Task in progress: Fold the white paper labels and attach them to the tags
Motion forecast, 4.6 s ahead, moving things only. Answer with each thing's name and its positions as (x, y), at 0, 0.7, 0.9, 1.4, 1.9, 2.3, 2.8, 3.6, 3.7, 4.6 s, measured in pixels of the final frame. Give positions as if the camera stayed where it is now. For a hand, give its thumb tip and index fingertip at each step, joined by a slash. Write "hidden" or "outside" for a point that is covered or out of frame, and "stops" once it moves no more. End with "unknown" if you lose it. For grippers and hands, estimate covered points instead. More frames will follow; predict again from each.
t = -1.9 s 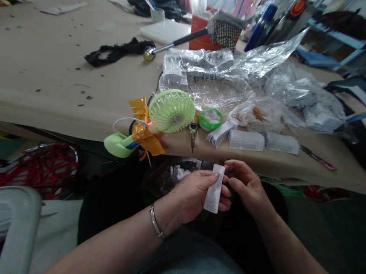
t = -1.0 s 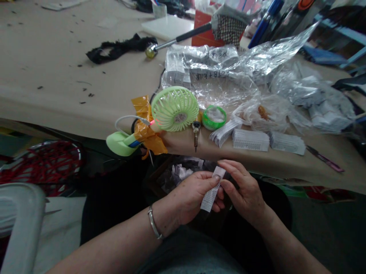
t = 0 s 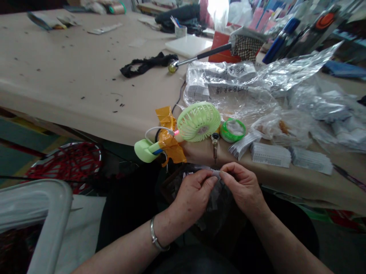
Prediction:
white paper label: hidden hidden hidden hidden hidden hidden (244, 159) (238, 186) (240, 186) hidden
white paper label: hidden hidden hidden hidden hidden hidden hidden (260, 164) (261, 166) (246, 192)
left hand: (217, 178)/(222, 182) (212, 167)/(216, 172) (213, 166)/(216, 173) (212, 168)/(216, 175) (206, 177)/(209, 175) (212, 185)/(216, 188) (237, 174)/(243, 181) (245, 175)/(248, 178) (246, 175)/(249, 178) (258, 181)/(259, 185)
right hand: (221, 173)/(222, 178) (220, 167)/(218, 171) (220, 167)/(218, 170) (220, 171)/(218, 170) (238, 142)/(238, 131) (243, 166)/(243, 156) (250, 174)/(246, 175) (267, 172)/(263, 169) (270, 172)/(266, 170) (264, 196)/(260, 189)

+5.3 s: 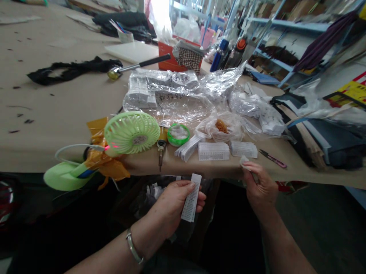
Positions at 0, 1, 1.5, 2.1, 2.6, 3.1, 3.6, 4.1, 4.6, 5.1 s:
white paper label: (244, 161) (181, 197) (182, 207) (178, 219) (178, 223) (168, 215) (160, 213) (159, 188) (160, 185) (162, 182)
left hand: (198, 184)/(201, 187) (188, 181)/(188, 187) (189, 189)/(195, 197) (191, 203)/(192, 212) (192, 207)/(192, 215) (183, 199)/(184, 207) (173, 196)/(174, 205) (165, 191)/(169, 197) (157, 178)/(163, 184) (157, 175)/(162, 182)
right hand: (244, 173)/(241, 170) (188, 207)/(180, 209) (191, 186)/(192, 185) (187, 204)/(178, 188) (185, 209)/(179, 203) (179, 199)/(172, 185) (173, 187)/(172, 184) (164, 182)/(167, 185) (165, 176)/(167, 180) (166, 173)/(167, 176)

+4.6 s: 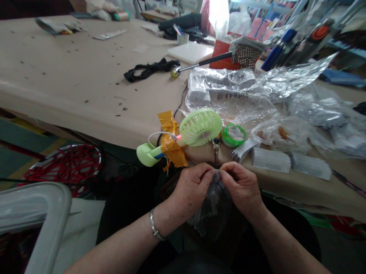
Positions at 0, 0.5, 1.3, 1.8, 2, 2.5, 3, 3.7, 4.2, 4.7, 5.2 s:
white paper label: hidden hidden hidden (243, 183) (246, 178) (242, 192) (253, 219) (247, 219) (245, 221) (243, 222) hidden
white paper label: hidden hidden hidden hidden hidden (260, 170) (250, 196) (242, 201) (240, 202) (237, 203) (241, 205)
white paper label: hidden hidden hidden hidden hidden hidden hidden hidden (304, 170) (297, 172) (289, 193)
left hand: (214, 172)/(217, 179) (213, 169)/(216, 177) (210, 185)/(214, 184) (245, 174)/(250, 181) (249, 176)/(252, 178) (248, 182)/(252, 185) (261, 188)/(261, 194) (250, 188)/(254, 194) (248, 190)/(251, 194) (246, 191)/(248, 196) (250, 192)/(254, 198)
right hand: (220, 172)/(220, 176) (220, 170)/(220, 173) (238, 171)/(241, 160) (249, 198)/(245, 198) (257, 193)/(254, 184) (270, 178)/(265, 175) (255, 207)/(249, 207) (294, 182)/(307, 166) (309, 186)/(304, 183) (309, 184)/(302, 181) (296, 206)/(298, 204)

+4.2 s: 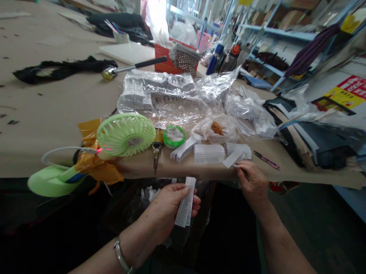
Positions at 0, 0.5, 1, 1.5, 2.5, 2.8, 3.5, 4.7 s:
white paper label: (234, 158) (230, 161) (218, 181) (177, 203) (177, 206) (179, 213) (177, 231) (171, 219)
left hand: (191, 188)/(195, 192) (190, 190)/(193, 194) (192, 191)/(196, 195) (184, 189)/(185, 189) (182, 190)/(186, 193) (186, 194)/(191, 205) (189, 216)/(192, 225) (183, 204)/(185, 210)
right hand: (238, 170)/(236, 168) (237, 168)/(234, 167) (225, 191)/(223, 189) (184, 214)/(179, 217) (189, 206)/(188, 195) (183, 191)/(188, 193) (189, 225)/(175, 208) (181, 202)/(177, 188)

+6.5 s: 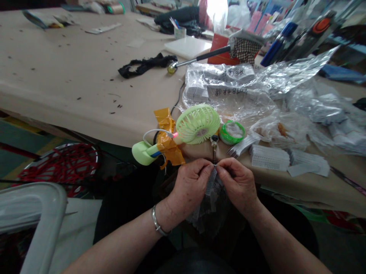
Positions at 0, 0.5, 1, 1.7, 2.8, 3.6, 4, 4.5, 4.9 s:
white paper label: hidden hidden hidden (238, 189) (250, 175) hidden hidden hidden hidden
white paper label: hidden hidden hidden hidden (246, 200) (252, 203) (244, 209) (231, 207) (220, 210)
white paper label: (300, 167) (300, 167) (300, 167) (300, 167) (300, 167) (305, 186) (269, 196) (254, 219) (244, 203)
left hand: (212, 167)/(215, 172) (210, 179)/(213, 174) (217, 185)/(221, 188) (246, 177)/(250, 181) (256, 182)/(258, 187) (259, 190)/(266, 198) (247, 195)/(254, 199) (239, 196)/(243, 202) (228, 199)/(233, 203)
right hand: (218, 168)/(217, 171) (239, 174)/(236, 167) (242, 168)/(239, 164) (261, 175)/(261, 165) (265, 199)/(261, 192) (312, 194)/(310, 192) (273, 198)/(277, 199) (262, 207)/(259, 192) (246, 203)/(246, 209)

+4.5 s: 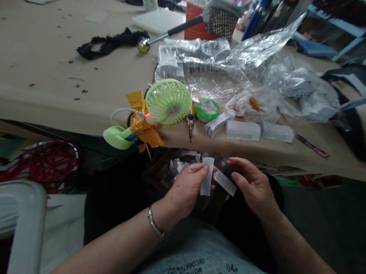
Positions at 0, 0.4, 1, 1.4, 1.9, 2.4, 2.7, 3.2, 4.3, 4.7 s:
white paper label: (206, 177) (197, 181) hidden hidden hidden hidden hidden hidden hidden hidden
white paper label: (225, 183) (218, 171) (197, 183) (198, 184) (198, 181) (190, 177) (192, 180) (195, 185) (196, 188) (192, 174)
left hand: (213, 166)/(217, 171) (203, 171)/(208, 173) (200, 172)/(202, 175) (198, 169)/(205, 174) (201, 171)/(205, 171) (192, 165)/(196, 166) (194, 167)/(200, 167) (201, 172)/(207, 176) (203, 172)/(208, 180) (199, 167)/(203, 176)
right hand: (233, 173)/(231, 161) (219, 171)/(220, 177) (201, 177)/(201, 183) (199, 176)/(201, 181) (198, 174)/(199, 178) (204, 181)/(207, 169) (202, 190)/(202, 172) (212, 179)/(206, 163) (204, 169)/(203, 169) (196, 163)/(198, 167)

